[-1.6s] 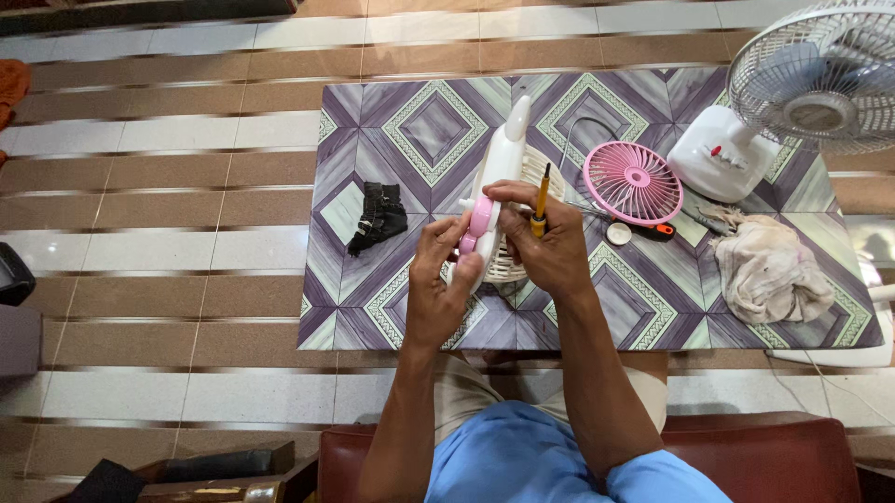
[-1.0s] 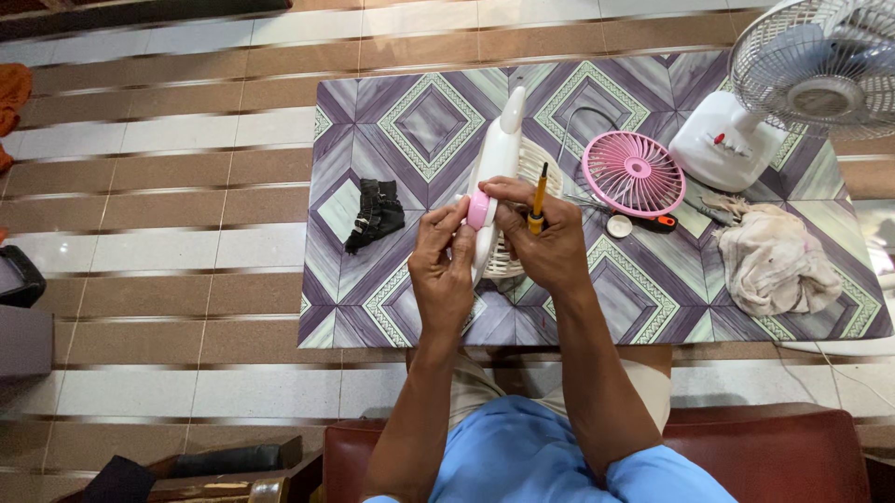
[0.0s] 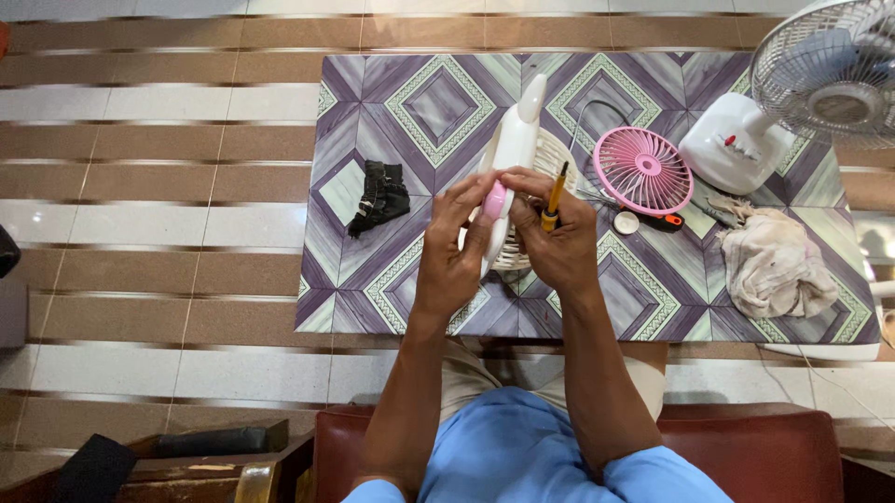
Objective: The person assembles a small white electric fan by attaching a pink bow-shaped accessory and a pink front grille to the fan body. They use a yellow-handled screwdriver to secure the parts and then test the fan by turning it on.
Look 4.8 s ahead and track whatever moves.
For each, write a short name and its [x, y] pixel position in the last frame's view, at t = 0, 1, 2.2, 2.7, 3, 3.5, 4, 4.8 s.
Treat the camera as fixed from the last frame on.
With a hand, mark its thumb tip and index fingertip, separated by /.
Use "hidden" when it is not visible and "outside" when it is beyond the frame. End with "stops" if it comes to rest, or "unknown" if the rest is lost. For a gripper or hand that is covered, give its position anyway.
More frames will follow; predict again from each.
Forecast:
small white fan with pink bow: [520, 176] [520, 171] [516, 169] [519, 166] [515, 173] [502, 165] [502, 167] [500, 151]
yellow-handled screwdriver: [554, 201] [559, 196] [555, 204] [547, 197] [615, 189] [567, 230] [593, 223] [493, 187]
left hand: [492, 211]/[493, 172] [477, 227]/[481, 191] [522, 253]/[466, 197] [509, 233]/[474, 190] [487, 217]/[462, 175] [457, 197]/[432, 151] [460, 196]/[437, 151] [456, 196]/[439, 147]
right hand: [511, 199]/[507, 179] [516, 191]/[512, 173] [511, 199]/[510, 175] [508, 196]/[505, 174] [576, 192]/[576, 178] [555, 238]/[561, 239] [567, 229]/[569, 232] [466, 171]/[473, 163]

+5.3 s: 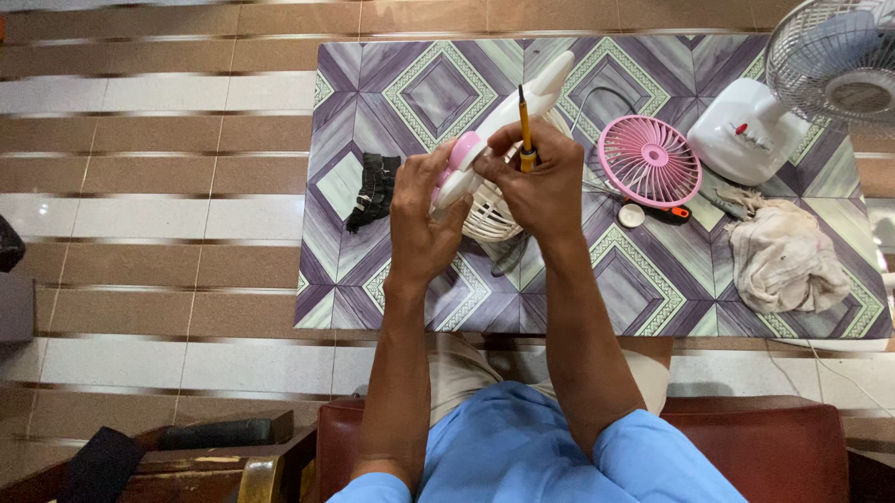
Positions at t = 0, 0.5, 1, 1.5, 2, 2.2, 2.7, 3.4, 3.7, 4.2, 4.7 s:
small white fan with pink bow: [509, 137] [512, 139] [509, 147] [512, 154] [513, 156] [489, 139] [484, 141] [509, 133] [514, 138] [517, 126] [521, 114]
yellow-handled screwdriver: [526, 137] [520, 139] [524, 167] [591, 200] [554, 235] [536, 239] [490, 233] [460, 221] [469, 253] [528, 141] [473, 122]
left hand: [473, 192]/[455, 140] [473, 195]/[455, 140] [471, 193]/[455, 140] [469, 194]/[453, 141] [483, 176]/[450, 142] [447, 153]/[417, 122] [437, 143]/[409, 107] [469, 146]/[440, 104] [478, 155]/[449, 110] [480, 152]/[451, 100] [471, 154]/[449, 107]
right hand: [476, 159]/[490, 147] [480, 161]/[491, 152] [508, 196]/[513, 156] [569, 213]/[574, 199] [542, 246]/[550, 244] [528, 250]/[537, 247] [492, 244]/[496, 238] [478, 231]/[479, 232] [470, 263]/[473, 264] [497, 146]/[506, 134] [482, 131]/[479, 115]

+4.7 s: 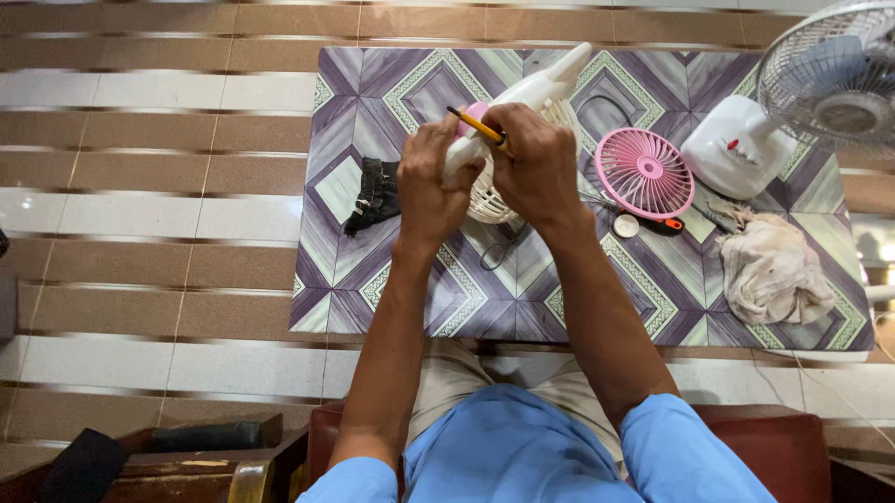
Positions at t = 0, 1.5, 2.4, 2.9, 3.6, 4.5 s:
small white fan with pink bow: [529, 123] [519, 122] [517, 127] [512, 130] [513, 137] [522, 152]
yellow-handled screwdriver: [482, 129] [497, 164] [505, 139] [516, 123] [523, 123] [503, 164]
left hand: [478, 159]/[459, 113] [486, 160]/[459, 111] [482, 156]/[459, 109] [487, 145]/[456, 116] [482, 137]/[455, 116] [476, 144]/[452, 124]
right hand: [491, 137]/[489, 122] [489, 135]/[502, 116] [486, 125]/[512, 114] [484, 125]/[510, 131] [496, 150]/[520, 125] [517, 200]/[504, 155]

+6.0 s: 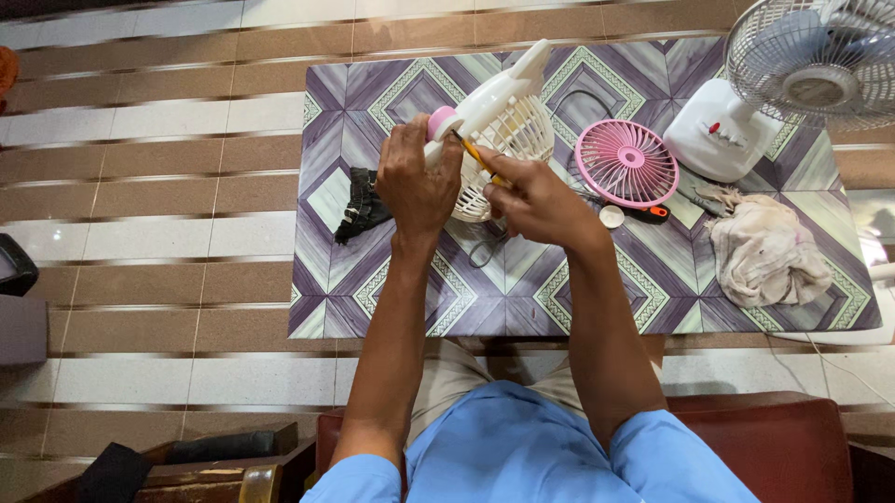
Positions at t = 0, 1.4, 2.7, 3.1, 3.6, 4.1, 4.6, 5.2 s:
yellow-handled screwdriver: [480, 158] [491, 154] [488, 152] [496, 161] [495, 150] [492, 148] [496, 161] [503, 151]
left hand: [452, 133]/[430, 116] [458, 135]/[433, 106] [458, 143]/[434, 106] [457, 145]/[432, 105] [462, 148]/[431, 104] [460, 147]/[433, 104] [461, 155]/[434, 105] [460, 154]/[434, 104]
right hand: [487, 193]/[466, 145] [502, 168]/[514, 175] [496, 171]/[497, 171] [484, 186]/[511, 158] [498, 163]/[513, 155] [507, 166]/[504, 176] [489, 180]/[515, 161] [508, 172]/[523, 156]

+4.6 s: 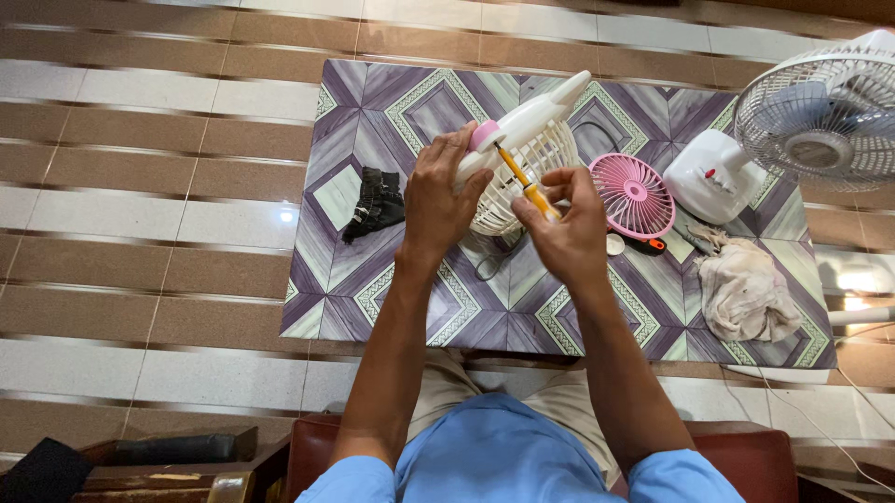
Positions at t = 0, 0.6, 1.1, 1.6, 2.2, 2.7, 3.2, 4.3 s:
small white fan with pink bow: [526, 154] [524, 154] [525, 155] [525, 160] [525, 161] [518, 169] [503, 161] [483, 137]
yellow-handled screwdriver: [526, 183] [529, 175] [515, 174] [517, 179] [518, 180] [560, 205] [553, 278] [600, 256]
left hand: [491, 173]/[473, 121] [491, 172]/[473, 121] [490, 175]/[473, 122] [492, 175]/[480, 127] [494, 180]/[483, 133] [492, 185]/[471, 133] [472, 174]/[441, 146] [457, 136]/[426, 116]
right hand: [518, 200]/[542, 186] [531, 194]/[548, 181] [520, 194]/[516, 201] [520, 196]/[525, 194] [518, 205]/[535, 201] [557, 225]/[567, 225] [547, 290]/[560, 293] [591, 266]/[601, 256]

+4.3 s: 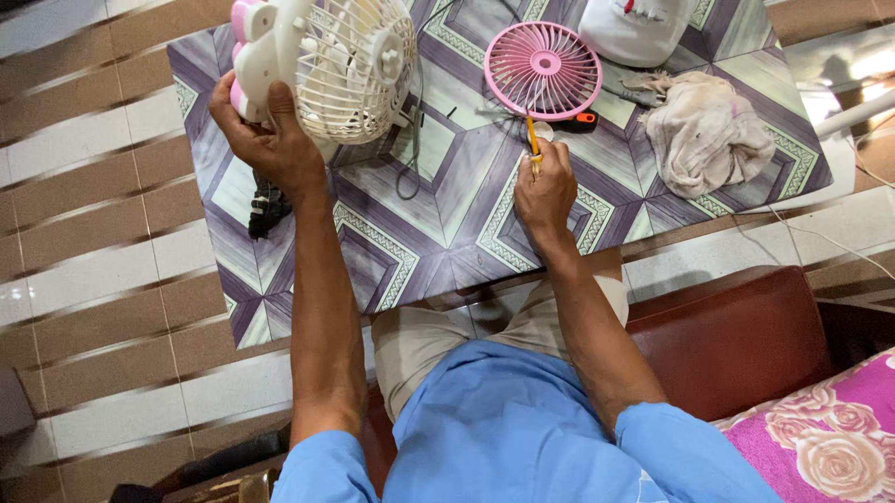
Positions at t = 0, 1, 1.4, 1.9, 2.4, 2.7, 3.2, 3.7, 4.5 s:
yellow-handled screwdriver: [533, 142] [508, 152] [441, 161] [457, 155] [588, 132] [581, 140] [553, 172] [545, 133] [556, 126]
round pink fan grille: [543, 70] [543, 70] [543, 70] [543, 70] [539, 77] [537, 91] [474, 192] [472, 224] [481, 194]
black cloth: [267, 205] [259, 184] [376, 187] [388, 193] [436, 192] [496, 179] [404, 208] stops
black and orange screwdriver: [572, 123] [572, 123] [572, 123] [572, 123] [572, 123] [572, 123] [572, 123] [568, 111] [564, 78]
left hand: [278, 84]/[239, 76] [293, 182]/[249, 172] [387, 202]/[376, 188] [410, 201]/[388, 189] [479, 154]/[465, 136] [480, 125]/[458, 114] [408, 206]/[408, 181] [409, 219]/[417, 196] [433, 189]/[427, 171]
right hand: [526, 158]/[535, 141] [504, 163]/[507, 158] [426, 174]/[415, 162] [445, 165]/[447, 168] [563, 122]/[553, 139] [547, 145]/[549, 156] [527, 171]/[527, 166] [538, 137]/[548, 133] [536, 124]/[542, 137]

